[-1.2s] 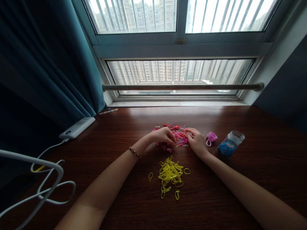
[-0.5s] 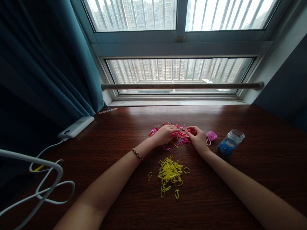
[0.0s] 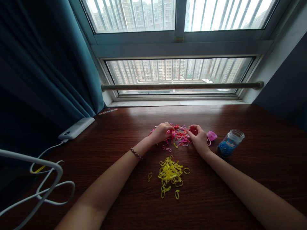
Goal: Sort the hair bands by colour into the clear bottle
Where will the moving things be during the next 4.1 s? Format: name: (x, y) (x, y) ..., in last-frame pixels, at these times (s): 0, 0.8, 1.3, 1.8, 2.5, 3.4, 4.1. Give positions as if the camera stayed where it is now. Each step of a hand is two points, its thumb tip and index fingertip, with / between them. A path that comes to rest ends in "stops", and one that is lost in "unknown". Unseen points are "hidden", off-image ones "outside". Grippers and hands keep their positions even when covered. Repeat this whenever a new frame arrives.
left hand: (173, 133)/(175, 132) (174, 134)/(173, 132) (173, 131)/(173, 132) (172, 127)/(170, 128) (169, 128)/(174, 126) (172, 129)/(171, 128) (173, 138)/(174, 139)
right hand: (187, 130)/(189, 128) (185, 134)/(183, 132) (187, 131)/(185, 131) (188, 130)/(185, 131) (187, 131)/(185, 130) (172, 147)/(172, 149) (176, 145)/(177, 146)

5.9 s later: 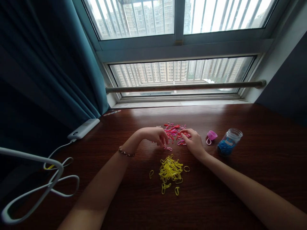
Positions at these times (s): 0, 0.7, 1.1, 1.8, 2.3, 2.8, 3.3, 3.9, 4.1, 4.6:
pile of pink and red hair bands: (175, 134) (175, 134) (166, 136) (164, 133) (167, 135) (168, 135) (171, 134) (169, 134) (167, 135) (167, 136)
left hand: (163, 149)/(168, 146) (162, 127)/(164, 127) (161, 123)/(163, 121) (165, 136)/(166, 133) (156, 126)/(157, 124) (158, 127)/(157, 127) (161, 133)/(155, 132) (160, 128)/(162, 125) (154, 124)/(156, 123) (165, 141)/(169, 132)
right hand: (183, 133)/(181, 132) (183, 137)/(180, 137) (179, 135)/(175, 131) (172, 134)/(169, 133) (178, 123)/(177, 121) (178, 141)/(174, 132) (179, 124)/(178, 122) (179, 126)/(178, 126) (177, 131)/(175, 126) (169, 138)/(166, 139)

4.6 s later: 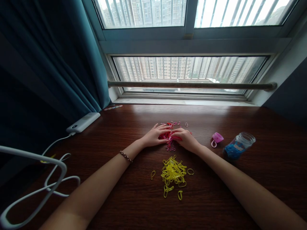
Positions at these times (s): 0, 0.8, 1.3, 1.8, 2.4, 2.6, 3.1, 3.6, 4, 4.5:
left hand: (169, 141)/(173, 132) (162, 128)/(163, 127) (156, 121)/(157, 126) (156, 123)/(156, 127) (164, 129)/(165, 131) (173, 140)/(176, 149) (167, 125)/(173, 135) (157, 131)/(170, 139) (169, 167)/(176, 160) (162, 158)/(163, 158)
right hand: (173, 138)/(169, 139) (184, 144)/(182, 132) (177, 113)/(176, 112) (171, 115)/(170, 114) (185, 141)/(184, 144) (192, 132)/(189, 132) (192, 168)/(188, 170) (192, 166)/(187, 164) (176, 178)/(171, 161) (188, 157)/(184, 163)

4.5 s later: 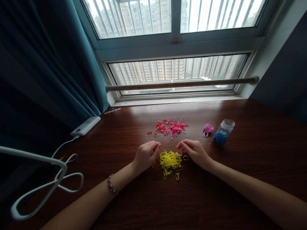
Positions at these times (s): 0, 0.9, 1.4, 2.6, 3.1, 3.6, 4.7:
pile of yellow hair bands: (170, 161) (172, 162) (171, 172) stops
left hand: (159, 147)/(160, 148) (166, 166)/(166, 165) outside/(180, 191) (176, 215)/(174, 211) (178, 228)/(166, 219) outside outside
right hand: (181, 144)/(178, 150) (180, 166)/(190, 173) outside (185, 214)/(175, 221) (187, 225)/(178, 229) outside outside

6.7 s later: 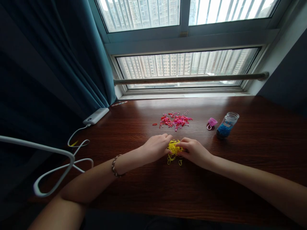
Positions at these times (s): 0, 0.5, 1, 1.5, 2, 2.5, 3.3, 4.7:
small bunch of yellow hair bands: hidden (183, 141) (229, 107) (231, 114) (232, 116) (231, 117) (229, 124) (229, 124)
small bunch of yellow hair bands: hidden (174, 147) (176, 146) (177, 146) (177, 146) (177, 146) (177, 146) (198, 109)
left hand: (170, 151)/(171, 143) (174, 151)/(171, 148) (177, 149)/(173, 149) (176, 149)/(173, 149) (177, 149)/(174, 150) (177, 149)/(174, 150) (176, 149)/(174, 150) (203, 108)/(199, 106)
right hand: (180, 153)/(176, 149) (186, 142)/(183, 142) (229, 107)/(226, 107) (233, 112)/(230, 111) (234, 113)/(233, 112) (237, 112)/(232, 114) (239, 106)/(237, 107) (189, 156)/(185, 154)

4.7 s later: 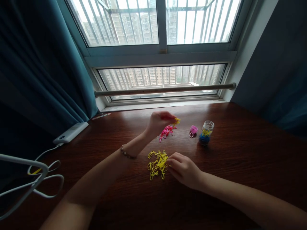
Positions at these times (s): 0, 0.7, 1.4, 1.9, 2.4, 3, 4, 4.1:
small bunch of yellow hair bands: (177, 121) (211, 123) (209, 127) (207, 130) stops
small bunch of yellow hair bands: hidden hidden hidden hidden (161, 158) (181, 137) (208, 125) (207, 126)
left hand: (178, 121)/(176, 119) (213, 121)/(212, 122) (210, 122)/(212, 123) (184, 129)/(185, 131) (159, 149)/(159, 151) (156, 146)/(157, 149) stops
right hand: (170, 169)/(166, 168) (170, 175)/(168, 175) (170, 175)/(168, 176) (172, 169)/(169, 169) (163, 164)/(163, 163) (183, 137)/(181, 136) (208, 125)/(209, 123) (208, 124)/(209, 122)

